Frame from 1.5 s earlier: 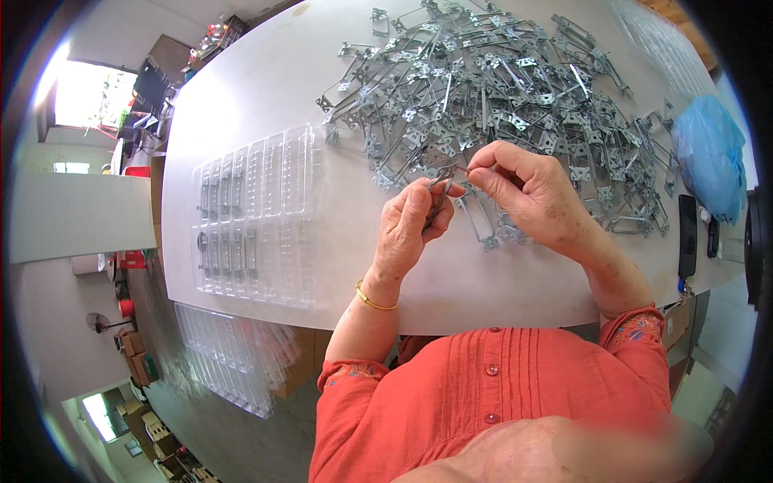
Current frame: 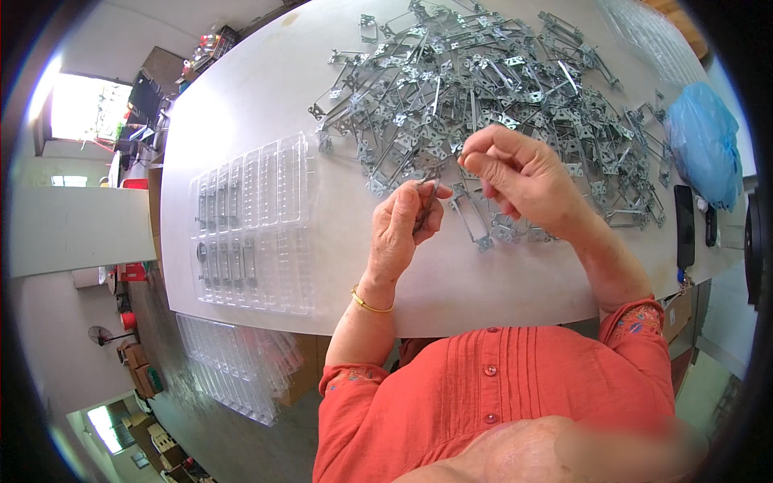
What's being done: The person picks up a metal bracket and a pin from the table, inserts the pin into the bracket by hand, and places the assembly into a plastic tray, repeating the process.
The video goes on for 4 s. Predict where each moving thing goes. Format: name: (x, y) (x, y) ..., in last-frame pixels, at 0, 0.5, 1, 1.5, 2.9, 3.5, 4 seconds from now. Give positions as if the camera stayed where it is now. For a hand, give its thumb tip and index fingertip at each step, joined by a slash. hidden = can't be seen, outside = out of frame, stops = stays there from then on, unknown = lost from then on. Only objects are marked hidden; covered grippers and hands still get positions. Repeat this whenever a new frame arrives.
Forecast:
metal bracket with thin rods: (426, 203) (428, 199) (431, 194) (434, 199) (410, 207) (431, 218) (444, 203)
thin metal pin: (452, 159) (450, 180) (451, 185) (455, 191) (449, 177) (448, 188) hidden
left hand: (406, 184)/(447, 194) (409, 184)/(445, 189) (419, 190)/(443, 193) (426, 200)/(446, 200) (380, 202)/(411, 159) (418, 199)/(453, 199) (448, 210)/(454, 211)
right hand: (474, 162)/(467, 164) (465, 185)/(459, 187) (467, 191)/(469, 184) (474, 196)/(463, 167) (462, 186)/(460, 185) (464, 196)/(462, 192) (463, 200)/(455, 173)

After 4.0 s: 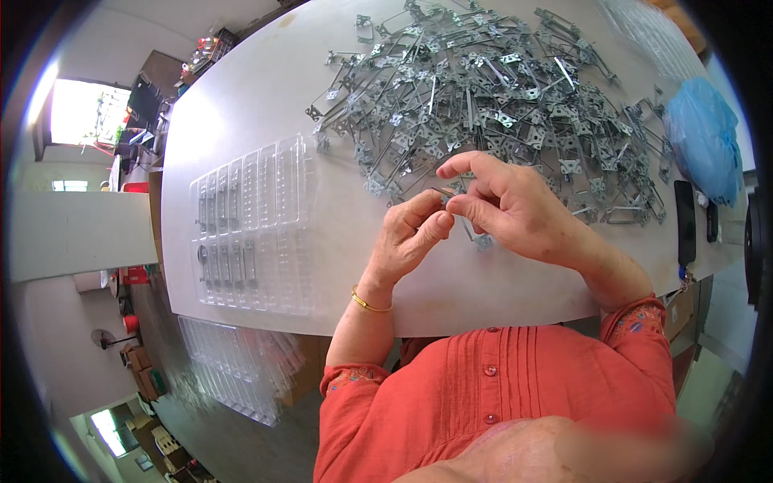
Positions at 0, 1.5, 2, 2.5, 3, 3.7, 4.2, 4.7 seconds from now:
metal bracket with thin rods: (442, 203) (421, 217) (440, 210) (464, 228) (421, 216) (423, 214) (423, 215) (438, 202)
left hand: (445, 210)/(452, 211) (412, 199)/(448, 196) (438, 217)/(458, 208) (460, 240)/(469, 218) (411, 196)/(446, 198) (417, 199)/(447, 200) (416, 199)/(449, 200) (437, 207)/(452, 212)
right hand: (459, 199)/(452, 172) (468, 191)/(464, 186) (463, 190)/(453, 192) (462, 190)/(469, 198) (465, 199)/(463, 198) (467, 199)/(471, 200) (468, 196)/(470, 199) (465, 202)/(465, 187)

